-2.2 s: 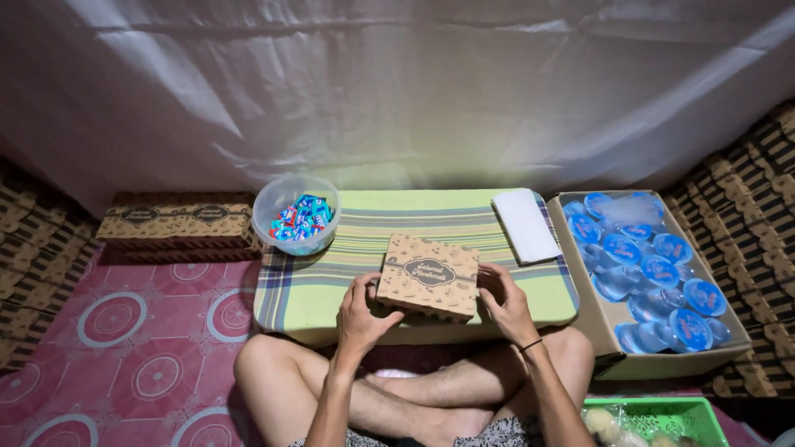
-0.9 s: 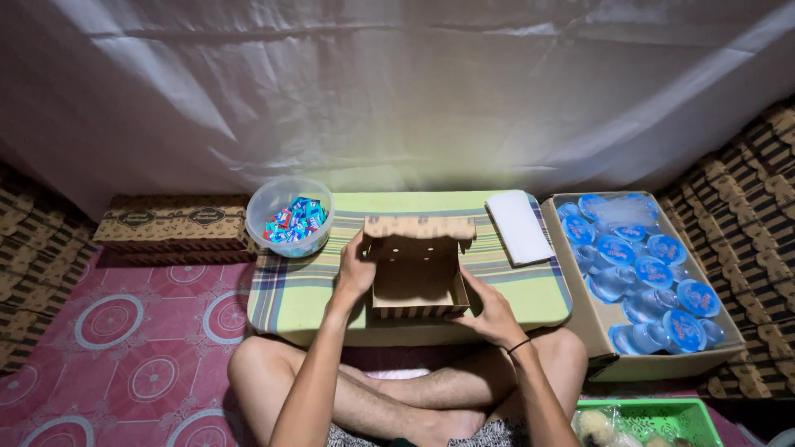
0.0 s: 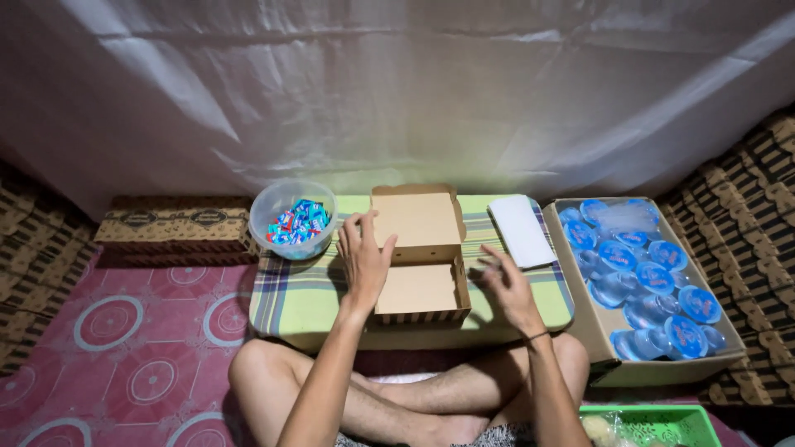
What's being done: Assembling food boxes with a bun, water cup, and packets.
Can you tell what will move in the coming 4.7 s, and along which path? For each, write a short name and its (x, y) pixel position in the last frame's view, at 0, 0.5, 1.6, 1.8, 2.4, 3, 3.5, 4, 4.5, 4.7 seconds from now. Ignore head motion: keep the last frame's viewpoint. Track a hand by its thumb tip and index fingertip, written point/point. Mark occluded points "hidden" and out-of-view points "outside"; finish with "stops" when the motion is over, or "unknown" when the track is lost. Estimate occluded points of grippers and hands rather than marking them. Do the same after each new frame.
white paper napkin: (520, 231) (520, 231) (520, 231) (520, 231) (520, 231) (520, 231) (523, 226) (518, 228) (485, 244) (433, 275)
left hand: (396, 238)/(378, 211) (415, 247)/(420, 246) (396, 245)/(395, 246) (401, 250)/(399, 246) (382, 287)/(372, 252) (407, 318)/(380, 255) (406, 319)/(380, 256) (404, 320)/(378, 256) (399, 302)/(364, 253) (398, 294)/(374, 260)
right hand: (482, 272)/(481, 247) (439, 257)/(426, 237) (450, 240)/(439, 241) (448, 244)/(439, 240) (468, 277)/(468, 259) (517, 249)/(524, 238) (520, 247)/(522, 242) (528, 249)/(533, 248) (504, 270)/(502, 264) (458, 300)/(456, 292)

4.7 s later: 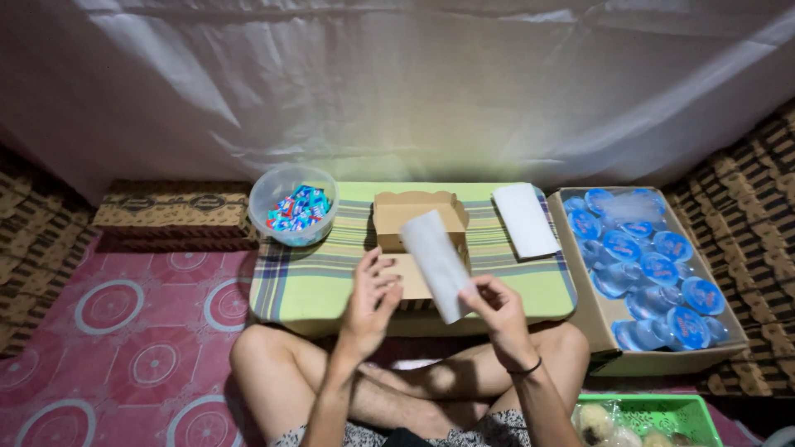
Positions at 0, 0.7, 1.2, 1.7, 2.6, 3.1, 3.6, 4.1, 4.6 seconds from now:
white paper napkin: (437, 266) (418, 283) (429, 308) (428, 308) (432, 303) (434, 306) (433, 304) (430, 297) (443, 281)
left hand: (401, 284)/(378, 249) (409, 299)/(403, 288) (402, 305)/(388, 272) (401, 297)/(394, 297) (392, 287)/(390, 298) (380, 292)/(376, 271) (387, 291)/(377, 273) (381, 289)/(367, 275) (366, 283)/(354, 273)
right hand: (462, 291)/(460, 284) (460, 297)/(460, 287) (454, 311)/(458, 294) (462, 316)/(461, 294) (463, 301)/(461, 288) (470, 304)/(466, 293) (464, 301)/(462, 289) (469, 297)/(468, 291) (482, 276)/(484, 285)

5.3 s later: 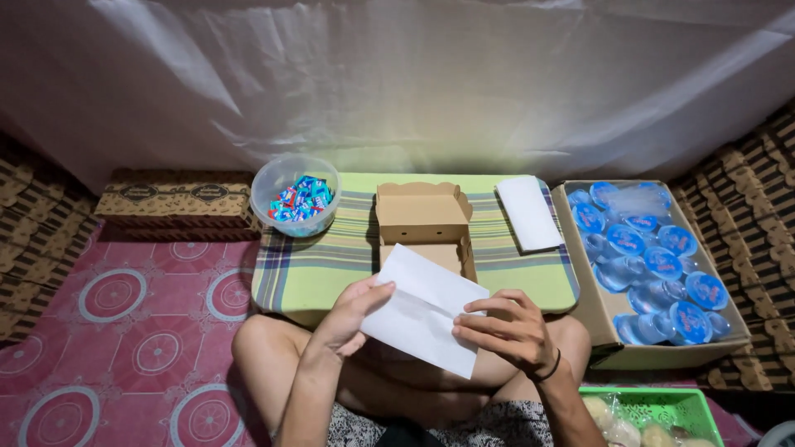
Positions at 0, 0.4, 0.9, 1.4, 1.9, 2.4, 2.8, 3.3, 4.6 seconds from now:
white paper napkin: (425, 309) (417, 274) (433, 264) (431, 253) (432, 269) (429, 272) (427, 268) (428, 263) (426, 260)
left hand: (385, 285)/(400, 280) (393, 276)/(401, 267) (404, 265)/(402, 260) (391, 247)/(394, 233) (388, 254)/(406, 237) (393, 259)/(401, 251) (395, 261)/(400, 248) (402, 246)/(403, 240) (395, 225)/(400, 231)
right hand: (463, 333)/(455, 332) (497, 282)/(482, 261) (466, 266)/(472, 255) (463, 249)/(465, 234) (465, 264)/(457, 250) (467, 265)/(452, 257) (460, 260)/(454, 256) (462, 245)/(455, 232) (459, 241)/(457, 231)

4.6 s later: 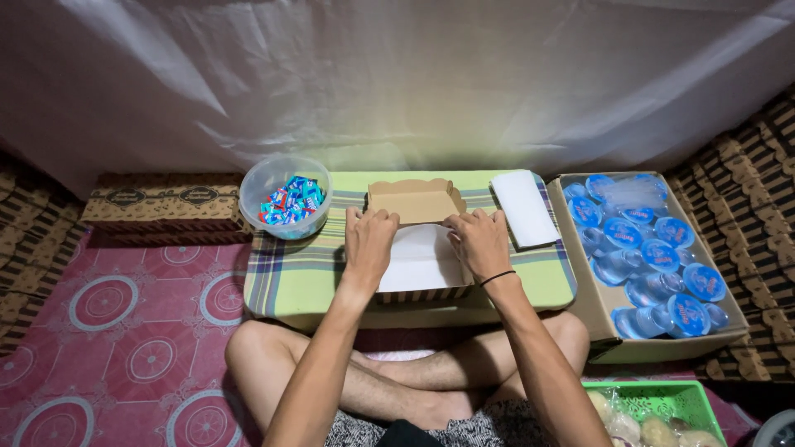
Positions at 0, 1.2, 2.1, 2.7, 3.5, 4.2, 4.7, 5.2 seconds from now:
left hand: (387, 223)/(393, 229) (401, 285)/(402, 254) (392, 279)/(409, 247) (401, 262)/(413, 254) (385, 265)/(402, 253) (390, 264)/(402, 248) (387, 267)/(399, 251) (397, 247)/(399, 232)
right hand: (452, 237)/(451, 228) (447, 251)/(442, 253) (442, 250)/(438, 250) (445, 256)/(437, 254) (454, 261)/(442, 254) (454, 250)/(447, 247) (449, 255)/(443, 253) (449, 245)/(446, 226)

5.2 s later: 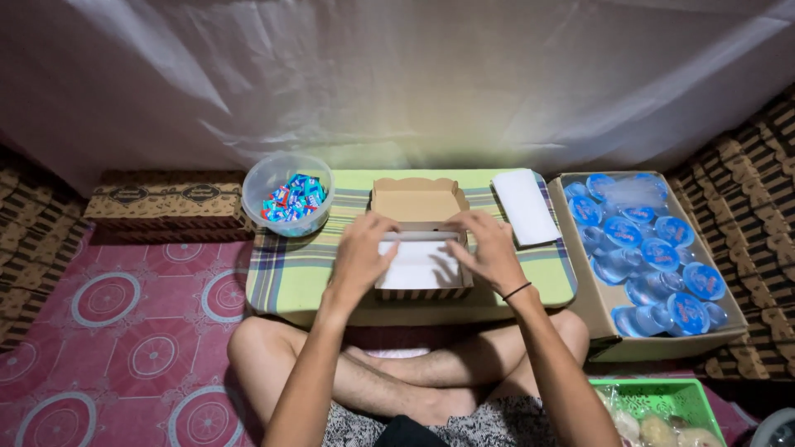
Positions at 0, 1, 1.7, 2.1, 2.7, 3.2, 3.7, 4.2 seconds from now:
clear water cup with blue lid: (594, 240) (594, 240) (595, 247) (598, 251) (616, 240) (451, 262) (404, 282) (418, 278)
left hand: (397, 246)/(399, 231) (375, 248)/(373, 228) (371, 248)/(369, 230) (372, 247)/(371, 231) (376, 252)/(370, 233) (390, 266)/(377, 236) (412, 275)/(396, 247) (420, 281)/(412, 248)
right hand: (449, 244)/(446, 225) (475, 234)/(471, 217) (585, 260)/(586, 229) (588, 262)/(595, 247) (632, 242)/(651, 237) (485, 262)/(480, 252) (438, 286)/(427, 286) (421, 302)/(431, 267)

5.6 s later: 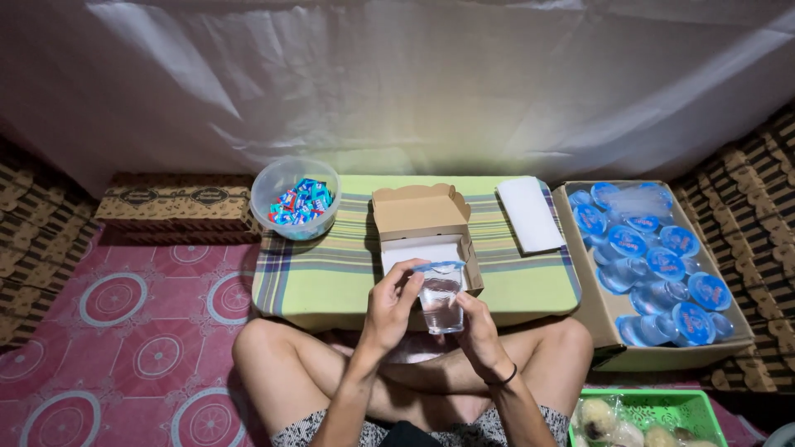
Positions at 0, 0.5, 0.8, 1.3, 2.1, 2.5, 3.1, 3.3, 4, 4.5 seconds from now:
clear water cup with blue lid: (441, 297) (430, 306) (439, 300) (421, 301) (424, 272) (415, 265) (408, 272) (406, 271) (401, 271) (399, 271)
left hand: (421, 280)/(428, 264) (430, 282)/(424, 277) (426, 282)/(428, 269) (422, 274)/(416, 264) (430, 257)/(422, 246) (412, 238)/(411, 241) (412, 248)/(406, 252) (408, 246)/(403, 248) (404, 252)/(397, 251) (394, 260)/(380, 236)
right hand: (464, 297)/(451, 311) (432, 307)/(441, 273) (455, 295)/(443, 273) (420, 323)/(451, 262) (428, 272)/(442, 231) (418, 262)/(421, 237) (409, 272)/(412, 254) (412, 272)/(412, 251) (406, 267)/(415, 252) (468, 251)/(464, 234)

